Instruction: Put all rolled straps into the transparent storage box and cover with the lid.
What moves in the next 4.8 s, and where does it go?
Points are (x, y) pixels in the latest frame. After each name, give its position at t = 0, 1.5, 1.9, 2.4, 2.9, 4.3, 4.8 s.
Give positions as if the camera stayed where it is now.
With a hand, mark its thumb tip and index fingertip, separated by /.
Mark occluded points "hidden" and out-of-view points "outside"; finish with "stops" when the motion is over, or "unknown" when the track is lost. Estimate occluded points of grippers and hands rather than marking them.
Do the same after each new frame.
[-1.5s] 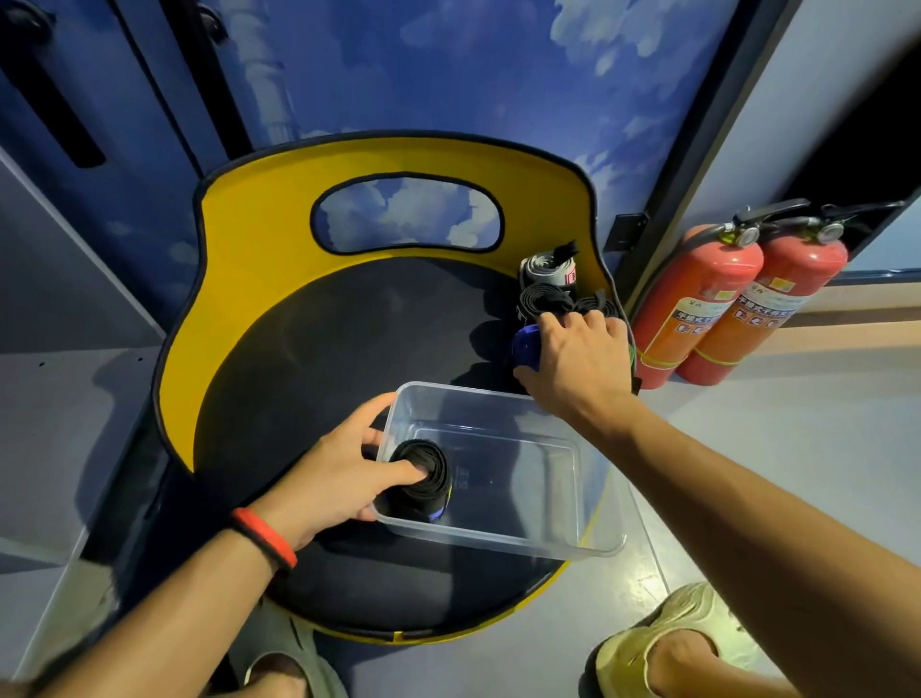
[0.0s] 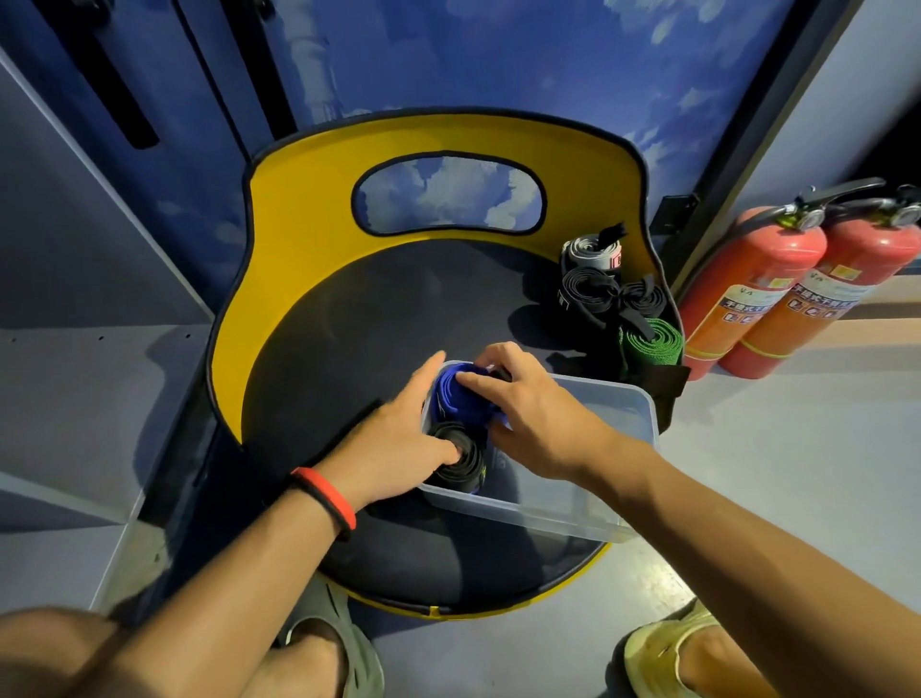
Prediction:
transparent storage box: (544, 453) (543, 462) (542, 450) (549, 448) (553, 447) (540, 436) (538, 435)
blue rolled strap: (463, 394) (476, 398) (477, 398) (476, 388) (474, 387) (465, 373) (463, 372)
green rolled strap: (651, 345) (574, 348) (530, 461) (525, 473) (532, 461) (516, 449) (518, 449)
black rolled strap with label: (587, 298) (587, 298) (587, 298) (587, 298) (593, 299) (561, 381) (540, 381)
black rolled strap: (459, 455) (462, 460) (465, 467) (471, 475) hidden hidden hidden
left hand: (453, 446)/(448, 352) (461, 424)/(461, 360) (465, 426)/(466, 361) (498, 492)/(527, 453) (506, 506)/(529, 455) (487, 482)/(508, 444) (485, 481)/(517, 443)
right hand: (494, 421)/(465, 376) (547, 383)/(586, 317) (511, 496)/(527, 439) (531, 465)/(524, 442) (598, 340)/(615, 310) (560, 389)/(558, 325) (537, 415)/(538, 360)

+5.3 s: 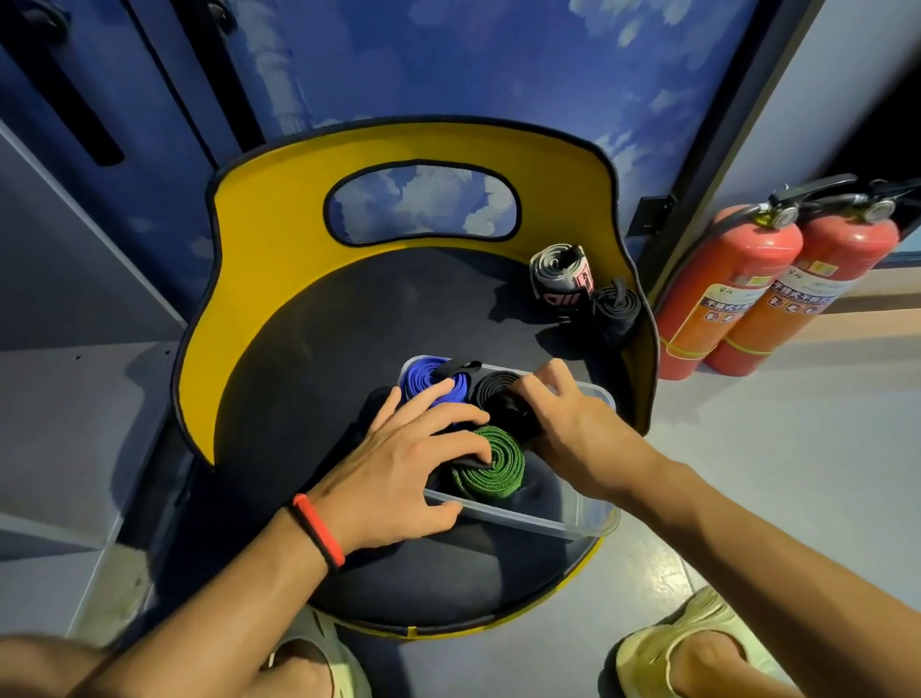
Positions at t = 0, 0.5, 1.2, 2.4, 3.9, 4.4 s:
transparent storage box: (508, 448) (462, 434) (470, 429) (461, 434) stops
blue rolled strap: (435, 383) (393, 379) (386, 372) (385, 374) (394, 382) (394, 382)
green rolled strap: (489, 463) (461, 447) (461, 440) (460, 443) (473, 454) (475, 456)
black rolled strap with label: (504, 402) (476, 392) (467, 385) stops
black rolled strap: (614, 311) (614, 311) (607, 316) (520, 455) (537, 467) (537, 467)
white rolled strap with logo: (561, 275) (561, 275) (561, 275) (561, 275) (564, 295) (552, 354)
left hand: (463, 502)/(489, 461) (484, 471)/(445, 448) (474, 459)/(443, 440) (474, 456)/(447, 445) (502, 452)/(501, 448) (505, 450)/(523, 429)
right hand: (529, 436)/(518, 400) (500, 417)/(483, 376) (617, 353)/(612, 323) (506, 482)/(505, 429) (565, 329)/(574, 265) (565, 368)/(564, 301)

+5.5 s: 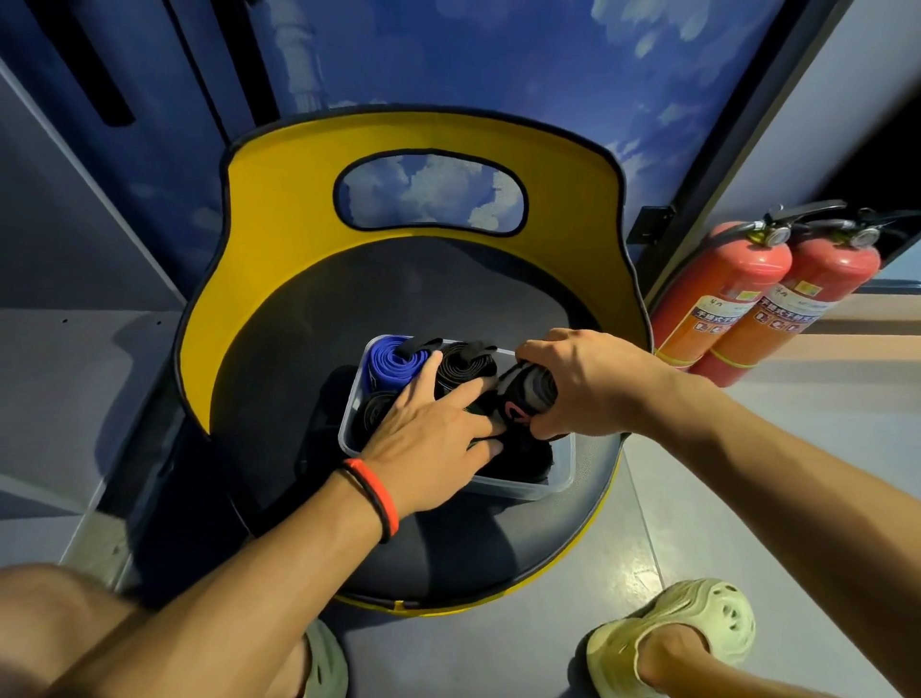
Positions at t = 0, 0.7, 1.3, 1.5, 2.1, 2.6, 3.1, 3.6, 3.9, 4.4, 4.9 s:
green rolled strap: hidden hidden hidden hidden (468, 436) (450, 425) stops
left hand: (501, 436)/(505, 429) (501, 445)/(498, 434) (506, 449)/(504, 430) (508, 452)/(506, 430) (493, 435)/(503, 410) (464, 415)/(477, 372) (446, 415)/(462, 370) (145, 218)/(144, 153) outside outside outside
right hand: (530, 428)/(523, 363) (541, 400)/(496, 373) (525, 402)/(489, 382) (545, 413)/(497, 355) (539, 410)/(516, 360) (542, 412)/(542, 395) (521, 412)/(536, 401) (249, 182)/(257, 115) outside outside (41, 44)/outside

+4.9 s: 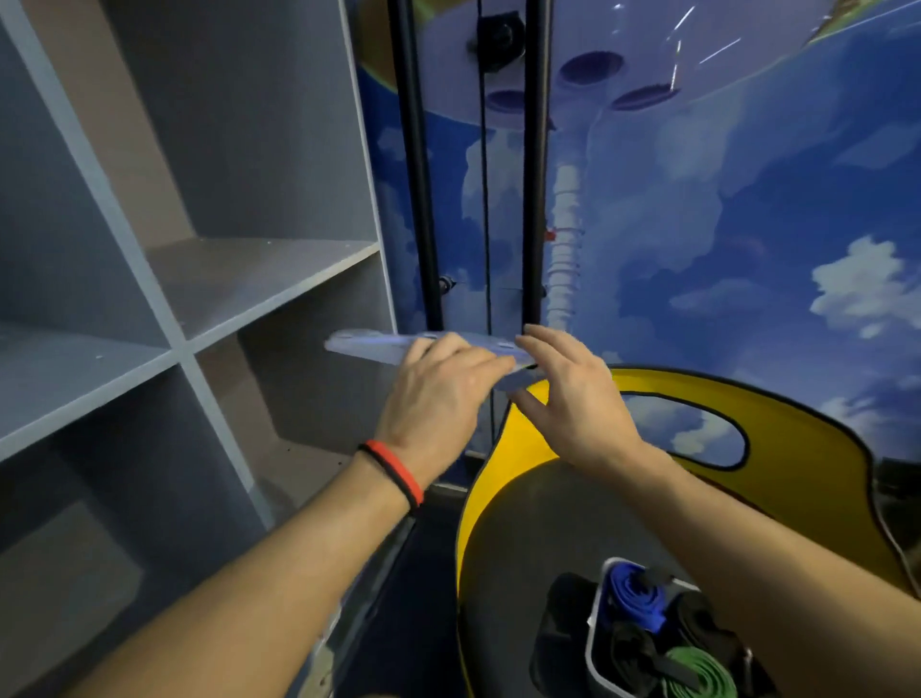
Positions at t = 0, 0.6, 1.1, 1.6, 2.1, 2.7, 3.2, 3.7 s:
transparent storage box: (669, 640) (669, 640) (669, 640) (669, 640) (676, 660) (684, 661) (689, 662) (693, 661)
clear lid with blue rim: (429, 353) (710, 538) (735, 668) (717, 665) (704, 654) (716, 657) (715, 658) (721, 666)
left hand: (478, 380)/(507, 359) (606, 502)/(580, 489) (617, 586)/(595, 608) (607, 591)/(589, 598) (597, 576)/(591, 550) (689, 684)/(637, 589) outside/(642, 592) (691, 654)/(644, 561)
right hand: (511, 389)/(519, 340) (827, 572)/(814, 583) outside/(846, 695) (809, 648)/outside (810, 634)/(789, 665) (806, 628)/(786, 580) (729, 616)/(779, 604) (739, 595)/(783, 568)

